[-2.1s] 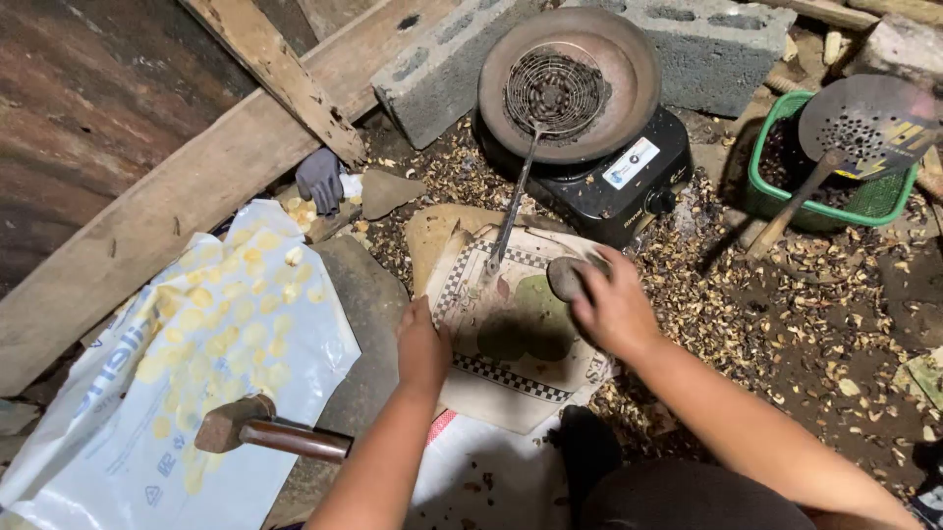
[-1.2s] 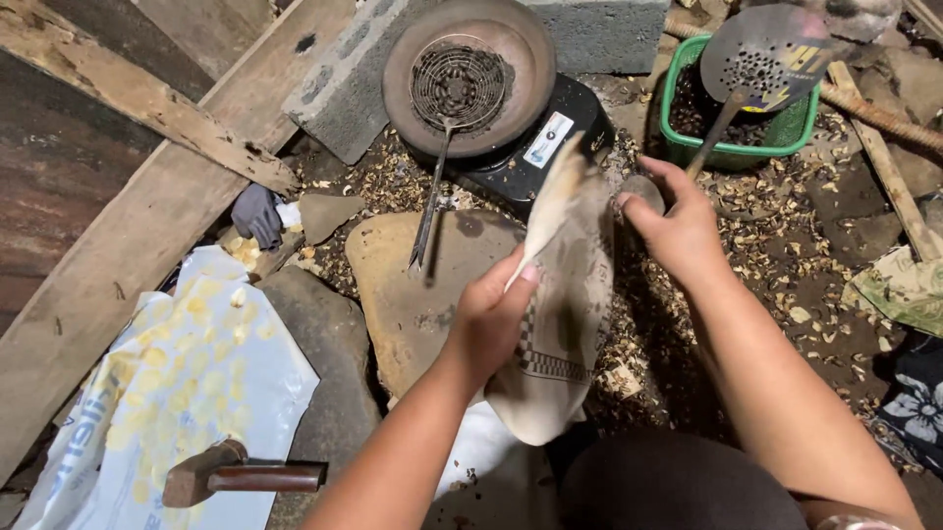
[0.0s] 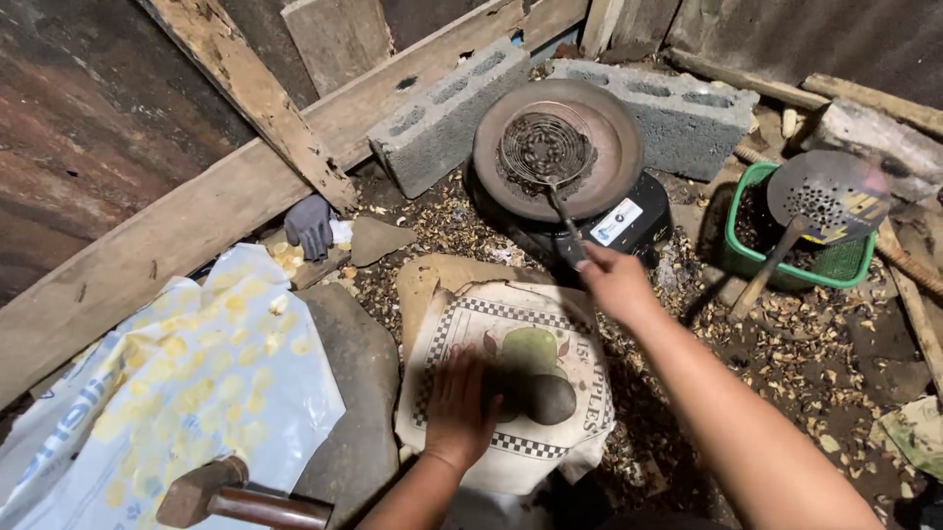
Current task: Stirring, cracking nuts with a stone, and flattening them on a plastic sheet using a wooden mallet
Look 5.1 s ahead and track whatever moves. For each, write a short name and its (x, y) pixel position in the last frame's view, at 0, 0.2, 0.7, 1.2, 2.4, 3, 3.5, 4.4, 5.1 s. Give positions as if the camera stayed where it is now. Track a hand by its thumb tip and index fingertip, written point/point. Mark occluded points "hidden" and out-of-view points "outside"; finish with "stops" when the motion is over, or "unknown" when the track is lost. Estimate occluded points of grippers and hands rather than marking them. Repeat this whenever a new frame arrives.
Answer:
round grey stone: (548, 399) (548, 399) (548, 399) (548, 399) (548, 399) (548, 399) (548, 399) (527, 342) (524, 352)
long-handled wire skimmer: (551, 187) (558, 168) (567, 179) (562, 171) stops
handful of roasted nuts: hidden hidden hidden hidden hidden hidden (494, 268) (499, 358) (500, 351)
left hand: (498, 400)/(481, 359) (499, 402)/(483, 358) (499, 398)/(482, 357) (501, 394)/(482, 353) (499, 388)/(483, 350) (472, 330)/(454, 298) (455, 284)/(481, 262) (507, 365)/(501, 353) (508, 356)/(503, 347)
right hand: (583, 266)/(583, 249) (608, 258)/(602, 240) (635, 255)/(626, 236) (595, 209)/(597, 207) (582, 233)/(582, 246) (547, 176)/(542, 146) (507, 280)/(486, 256) (532, 360)/(531, 326) (526, 369)/(528, 336)

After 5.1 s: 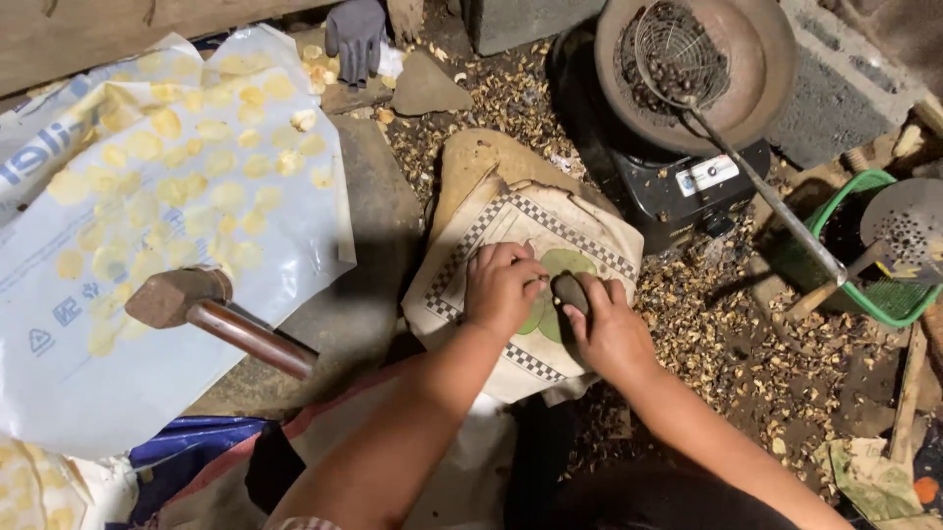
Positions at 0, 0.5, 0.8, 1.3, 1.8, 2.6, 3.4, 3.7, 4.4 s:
round grey stone: (570, 291) (573, 270) (561, 283) (565, 265) (556, 267) (555, 259) (530, 269) (539, 267) (545, 257)
handful of roasted nuts: (536, 280) (532, 278) (529, 277) (523, 274) (525, 277) (511, 270) (508, 273) (507, 274) (538, 295)
left hand: (542, 288)/(541, 277) (521, 282)/(534, 266) (528, 282)/(527, 270) (524, 289)/(524, 263) (523, 282)/(527, 267) (511, 277)/(516, 265) (499, 277)/(508, 257) (502, 275)/(503, 269) (495, 277)/(500, 268)
right hand: (568, 310)/(579, 276) (569, 287)/(581, 256) (561, 309)/(562, 271) (565, 280)/(576, 238) (559, 284)/(565, 251) (556, 273)/(562, 241) (534, 290)/(535, 249) (542, 290)/(548, 259) (550, 276)/(557, 245)

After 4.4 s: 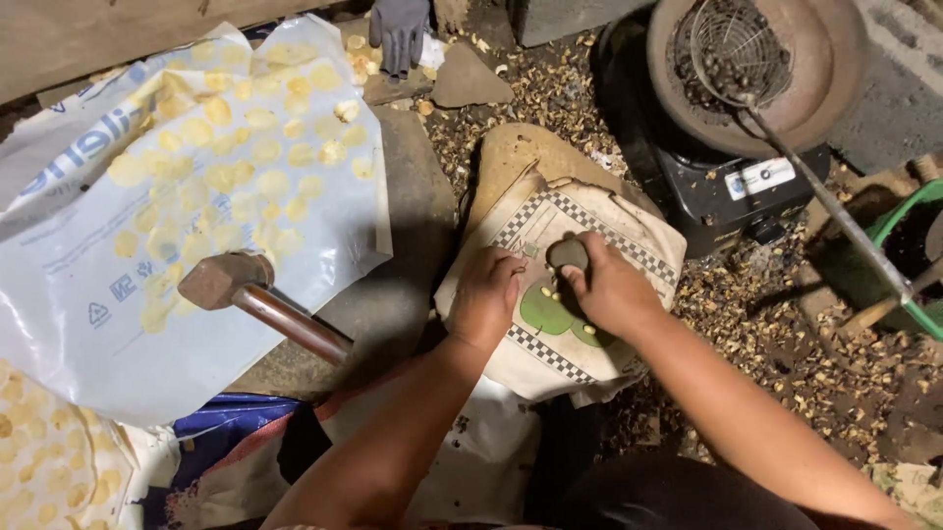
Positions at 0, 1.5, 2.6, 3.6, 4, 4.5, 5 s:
round grey stone: (569, 256) (624, 259) (582, 265) (579, 281) (627, 254) (638, 254) (638, 254)
handful of roasted nuts: (548, 291) (548, 291) (548, 291) (548, 291) (548, 291) (548, 291) (577, 296)
left hand: (518, 275)/(523, 266) (574, 283)/(589, 252) (563, 318)/(543, 254) (562, 328)/(539, 256) (560, 329)/(539, 259) (558, 323)/(535, 255) (552, 301)/(556, 295)
right hand: (573, 276)/(580, 245) (620, 273)/(637, 244) (589, 285)/(593, 248) (583, 312)/(574, 280) (619, 287)/(615, 255) (597, 293)/(595, 285) (596, 333)/(599, 324)

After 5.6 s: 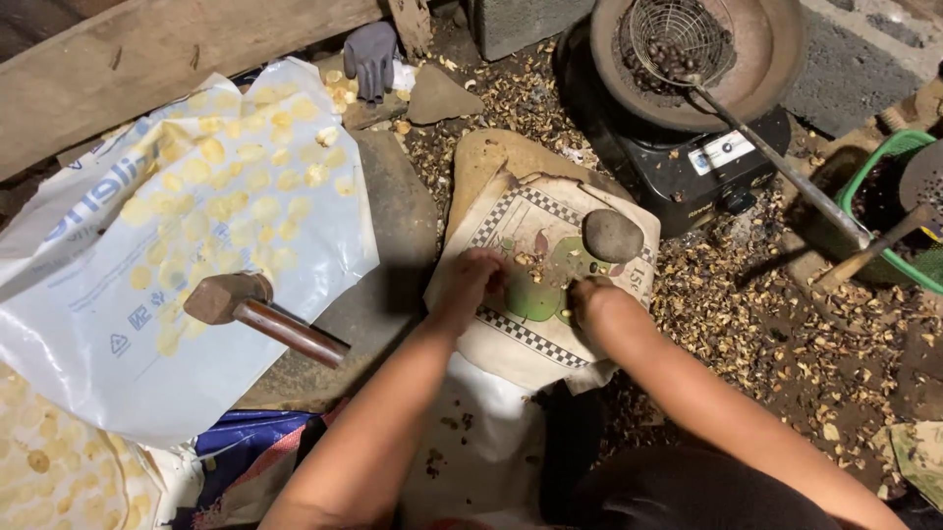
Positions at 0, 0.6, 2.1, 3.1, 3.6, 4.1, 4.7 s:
brown wooden-handled mallet: (253, 312) (253, 312) (253, 312) (365, 283) (374, 209) (365, 216) (355, 207)
handful of roasted nuts: (533, 268) (537, 264) (461, 319) (266, 299) (140, 286) stops
left hand: (493, 265)/(502, 266) (516, 256)/(523, 258) (464, 290)/(462, 301) (245, 265)/(242, 252) (341, 220)/(335, 218) (247, 268)/(231, 253) (337, 252)/(345, 251)
right hand: (578, 313)/(580, 305) (587, 303)/(589, 291) (464, 325)/(455, 298) (363, 307)/(388, 290) (361, 230)/(387, 218) (351, 239)/(390, 232) (343, 235)/(382, 226)

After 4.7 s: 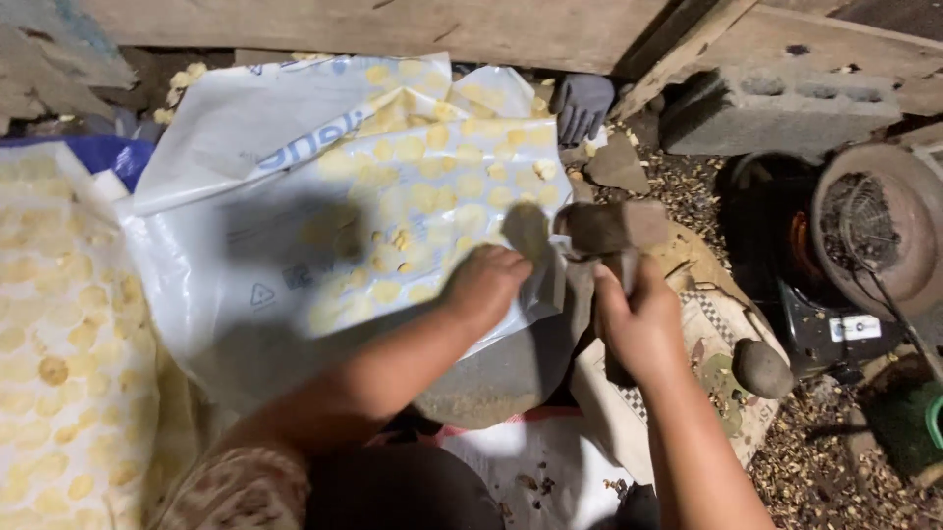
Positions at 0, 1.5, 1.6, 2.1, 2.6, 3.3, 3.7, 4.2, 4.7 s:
brown wooden-handled mallet: (614, 253) (531, 274) (533, 274) (524, 255) (619, 270) (565, 282) (560, 287) (595, 290) (558, 285)
left hand: (523, 274)/(528, 275) (459, 247)/(463, 229) (437, 252)/(438, 227) (406, 252)/(406, 244) (516, 284)/(525, 262) (390, 240)/(378, 228) (383, 228)/(379, 224) (481, 289)/(483, 267) (392, 275)/(384, 262)
right hand: (595, 275)/(616, 277) (519, 292)/(551, 294) (524, 292)/(554, 287) (526, 269)/(549, 265) (599, 281)/(624, 296) (546, 294)/(579, 300) (543, 305)/(578, 305) (572, 303)/(577, 306) (535, 305)/(572, 299)

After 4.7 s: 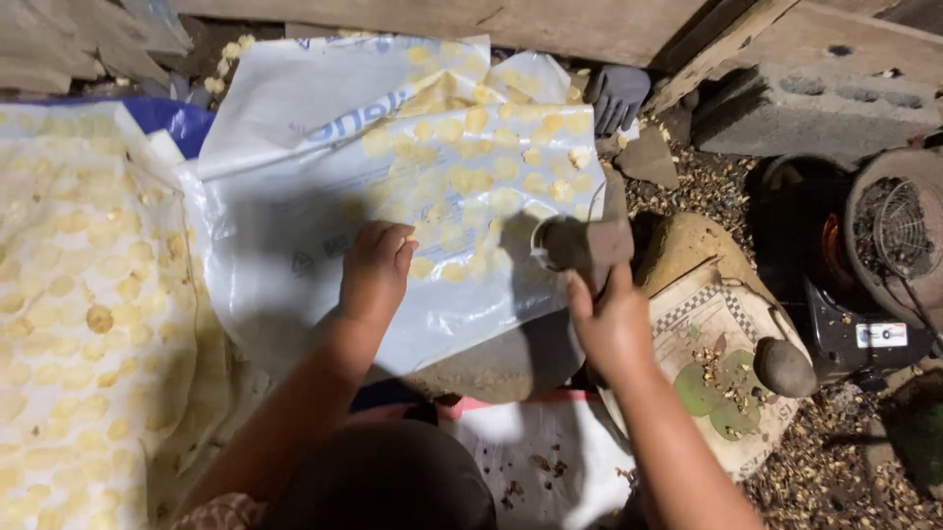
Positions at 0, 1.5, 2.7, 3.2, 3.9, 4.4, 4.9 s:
brown wooden-handled mallet: (588, 259) (573, 293) (529, 296) (610, 311) (528, 303) (553, 249) (564, 279)
pale blue printed plastic sheet: (398, 203) (398, 203) (398, 203) (398, 203) (393, 193) (413, 184) (414, 185)
left hand: (418, 245)/(411, 231) (440, 255)/(436, 253) (395, 235)/(394, 220) (504, 302)/(502, 265) (458, 265)/(447, 200) (492, 217)/(467, 143) (298, 334)/(305, 327)
right hand: (560, 282)/(596, 278) (549, 317)/(582, 318) (514, 313)/(545, 318) (576, 334)/(581, 330) (515, 326)/(547, 327) (544, 267)/(570, 272) (694, 294)/(667, 277)

